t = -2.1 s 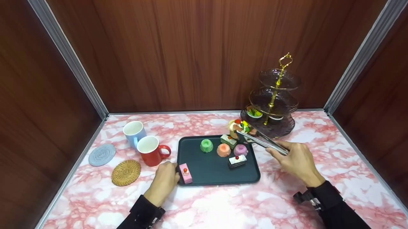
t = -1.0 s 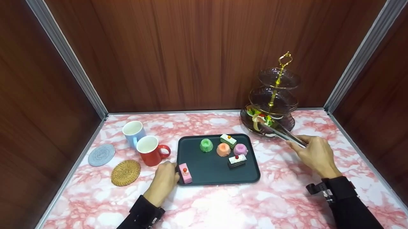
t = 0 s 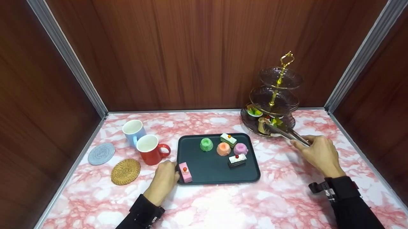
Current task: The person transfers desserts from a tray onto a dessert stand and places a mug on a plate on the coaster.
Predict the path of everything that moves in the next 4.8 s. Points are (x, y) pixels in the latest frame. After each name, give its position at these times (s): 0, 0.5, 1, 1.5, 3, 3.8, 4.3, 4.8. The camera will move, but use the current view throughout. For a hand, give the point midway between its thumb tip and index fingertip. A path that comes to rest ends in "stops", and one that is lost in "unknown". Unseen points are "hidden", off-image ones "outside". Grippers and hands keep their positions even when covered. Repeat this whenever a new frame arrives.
metal tongs: (287, 133) (286, 133) (287, 132) (290, 132) (276, 142) (270, 147) (267, 149) (266, 150)
right hand: (299, 138) (298, 138) (299, 137) (301, 136) (285, 143) (280, 149) (277, 150) (276, 151)

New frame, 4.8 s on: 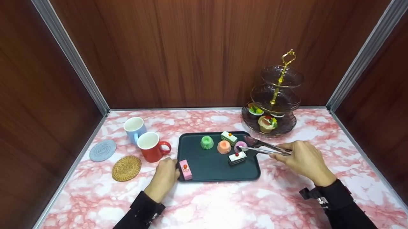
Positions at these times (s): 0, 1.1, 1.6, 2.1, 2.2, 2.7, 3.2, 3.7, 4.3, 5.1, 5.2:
metal tongs: (266, 148) (264, 149) (265, 147) (265, 146) (265, 146) (267, 143) (265, 139) (269, 121) (274, 102) stops
purple round dessert: (240, 147) (241, 146) (242, 144) (240, 143) (240, 142) (241, 138) (240, 132) (245, 110) (257, 92) (263, 93) (264, 94)
right hand: (277, 150) (275, 151) (276, 149) (276, 148) (277, 148) (278, 145) (278, 141) (282, 124) (286, 105) stops

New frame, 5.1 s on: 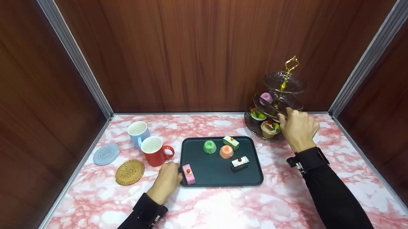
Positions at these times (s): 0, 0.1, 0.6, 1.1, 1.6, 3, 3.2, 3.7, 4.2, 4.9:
metal tongs: (275, 107) (276, 108) (276, 108) (270, 110) (262, 122) (244, 150) stops
right hand: (286, 110) (287, 110) (288, 110) (280, 115) (271, 126) (253, 152) stops

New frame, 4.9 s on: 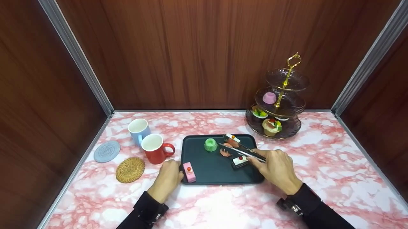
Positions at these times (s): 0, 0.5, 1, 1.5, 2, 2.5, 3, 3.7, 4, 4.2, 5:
metal tongs: (244, 149) (244, 149) (244, 147) (249, 142) (258, 134) (269, 126) (281, 120) (295, 116) (299, 115) (301, 115) (306, 111)
orange round dessert: (226, 149) (226, 149) (226, 145) (231, 139) (240, 129) (252, 118) (262, 111) (275, 108) (277, 108) (278, 109) (289, 107)
right hand: (252, 152) (253, 152) (254, 150) (260, 146) (269, 139) (280, 131) (292, 126) (305, 122) (307, 120) (309, 120) (314, 116)

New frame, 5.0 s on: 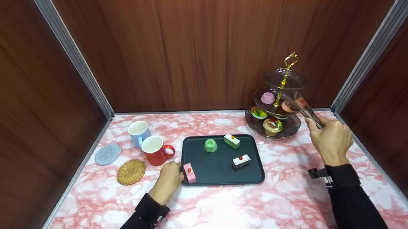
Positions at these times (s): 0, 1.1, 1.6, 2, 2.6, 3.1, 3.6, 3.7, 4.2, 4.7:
metal tongs: (305, 110) (302, 106) (305, 108) (304, 110) (297, 112) (284, 114) (271, 120) (269, 120) (253, 130) (240, 140)
right hand: (313, 115) (307, 107) (310, 112) (311, 114) (305, 118) (295, 120) (283, 124) (281, 125) (264, 132) (252, 143)

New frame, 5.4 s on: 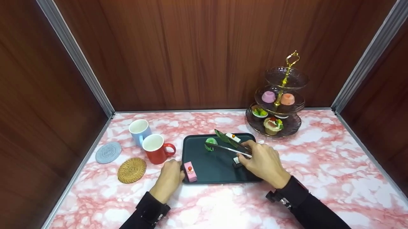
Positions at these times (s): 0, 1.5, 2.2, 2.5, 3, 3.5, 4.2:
metal tongs: (230, 145) (230, 145) (242, 135) (247, 130) (260, 123) (277, 115) (292, 111)
green round dessert: (211, 144) (211, 141) (220, 129) (226, 122) (237, 112) (254, 102) (270, 99)
right hand: (243, 148) (241, 148) (253, 139) (259, 134) (271, 127) (288, 120) (302, 116)

